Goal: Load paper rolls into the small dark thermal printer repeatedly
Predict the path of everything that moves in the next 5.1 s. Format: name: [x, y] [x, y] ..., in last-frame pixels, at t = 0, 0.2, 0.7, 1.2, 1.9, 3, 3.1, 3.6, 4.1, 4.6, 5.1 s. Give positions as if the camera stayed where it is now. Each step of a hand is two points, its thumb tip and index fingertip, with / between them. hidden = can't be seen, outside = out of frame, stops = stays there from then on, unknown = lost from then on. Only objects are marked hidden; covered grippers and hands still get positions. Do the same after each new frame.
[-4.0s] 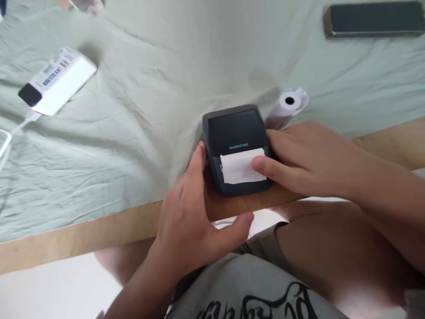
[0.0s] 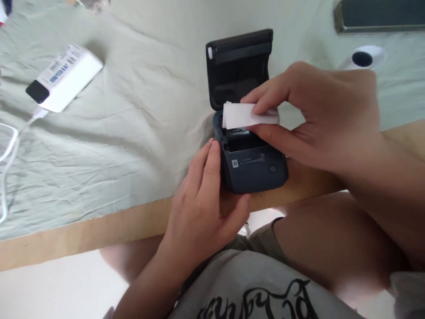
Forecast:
white paper roll with narrow core: [250, 115] [249, 111] [249, 143] [253, 145] [259, 164] [255, 164] stops
left hand: [238, 191]/[221, 139] [238, 192]/[222, 142] [240, 195]/[250, 159] [230, 192]/[253, 176] [236, 193]/[246, 161] [245, 194]/[233, 142] [243, 193]/[229, 143] [241, 193]/[225, 139] [249, 197]/[224, 130] [252, 183]/[216, 139] [260, 193]/[220, 137]
right hand: [252, 117]/[258, 120] [248, 113]/[254, 115] [272, 138]/[254, 123] [273, 80]/[284, 52] [250, 133]/[238, 111] unknown

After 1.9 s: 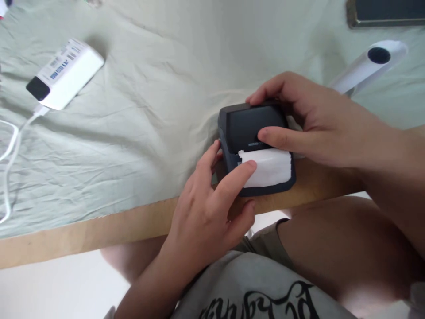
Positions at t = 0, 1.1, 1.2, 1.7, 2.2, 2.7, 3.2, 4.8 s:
white paper roll with narrow core: [264, 167] [260, 167] [260, 167] [260, 167] [260, 167] [260, 167] [260, 167] [366, 64]
left hand: [240, 196]/[251, 164] [249, 196]/[238, 144] [248, 196]/[234, 145] [245, 196]/[230, 141] [254, 199]/[229, 132] [257, 186]/[220, 140] [265, 197]/[224, 139] [250, 198]/[232, 142]

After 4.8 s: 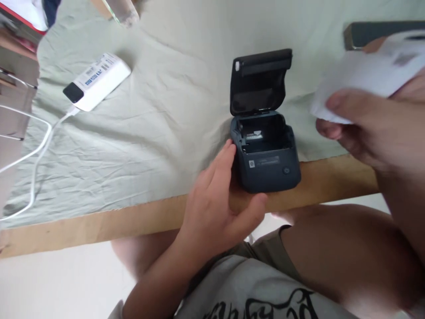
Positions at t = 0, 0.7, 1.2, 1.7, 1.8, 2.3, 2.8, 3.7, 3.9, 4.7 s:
white paper roll with narrow core: [362, 82] [308, 111] stops
white paper roll with wide black core: [361, 90] [361, 90] [350, 91] [323, 97] [282, 122] [262, 135] [267, 148] [272, 164] stops
left hand: [259, 195]/[244, 142] [254, 186]/[239, 143] [253, 185]/[239, 144] [254, 185]/[239, 142] [254, 186]/[239, 141] [256, 189]/[243, 141] [259, 195]/[262, 165] [264, 197]/[258, 148] [260, 192]/[251, 144] [266, 190]/[240, 133]
right hand: [296, 93]/[314, 113] [318, 113]/[323, 73] [319, 101]/[330, 76] [317, 107]/[320, 77] [295, 117]/[280, 118] [271, 121]/[264, 134] [290, 129]/[279, 128] [268, 136]/[322, 155] [267, 139]/[317, 160] [271, 138]/[288, 154]

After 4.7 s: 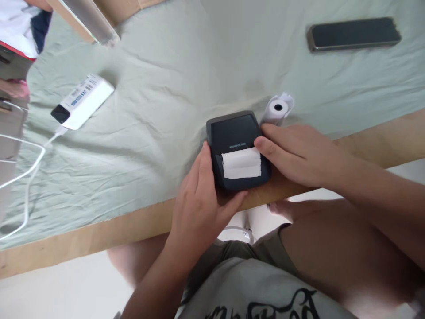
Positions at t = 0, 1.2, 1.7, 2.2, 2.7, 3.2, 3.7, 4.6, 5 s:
white paper roll with narrow core: [275, 112] [275, 112] [275, 112] [275, 112] [275, 112] [272, 113] [266, 116] [271, 115] [267, 116]
white paper roll with wide black core: [241, 164] [241, 164] [236, 145] [322, 52] [318, 87] [321, 86] stops
left hand: [246, 189]/[214, 138] [241, 185]/[215, 145] [241, 187]/[217, 145] [244, 187]/[217, 145] [237, 187]/[215, 145] stops
right hand: [243, 140]/[265, 152] [248, 123]/[248, 124] [237, 139]/[238, 138] [306, 50]/[299, 69] [290, 105]/[304, 90] [266, 127]/[262, 98] [264, 128]/[247, 115] [264, 131]/[251, 106] [265, 130]/[250, 100]

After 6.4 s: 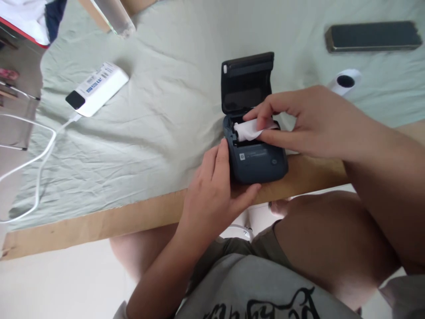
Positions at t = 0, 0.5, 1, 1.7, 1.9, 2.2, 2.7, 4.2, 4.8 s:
white paper roll with narrow core: [253, 129] [258, 112] [260, 135] [261, 155] stops
left hand: [253, 181]/[231, 137] [251, 180]/[228, 137] [255, 181]/[233, 129] [246, 180]/[252, 160] [247, 180]/[247, 145] [253, 181]/[236, 134] [254, 186]/[235, 131] [249, 186]/[224, 139] [247, 185]/[227, 134]
right hand: [256, 132]/[259, 131] [262, 119]/[253, 113] [263, 132]/[263, 140] [279, 95]/[279, 84] [254, 126]/[245, 108] [255, 131]/[241, 109] [285, 152]/[252, 108] [274, 150]/[247, 106] [269, 144]/[249, 107]

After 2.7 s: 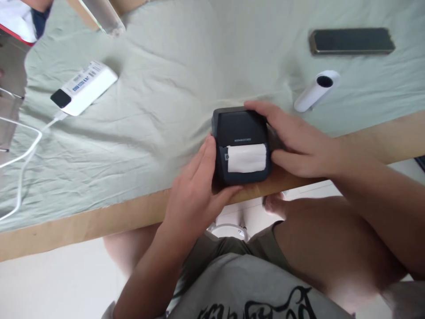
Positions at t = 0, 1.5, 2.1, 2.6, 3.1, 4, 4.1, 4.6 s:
white paper roll with narrow core: [246, 158] [246, 158] [246, 158] [246, 158] [251, 119] [277, 118] stops
left hand: [241, 184]/[221, 130] [237, 184]/[213, 138] [236, 183]/[214, 133] stops
right hand: [271, 151]/[237, 107] [260, 148]/[234, 106] [255, 143]/[236, 107] [239, 116]/[257, 115] [250, 122]/[234, 106] [296, 93]/[308, 72] [297, 92]/[312, 69] [304, 99]/[318, 68]

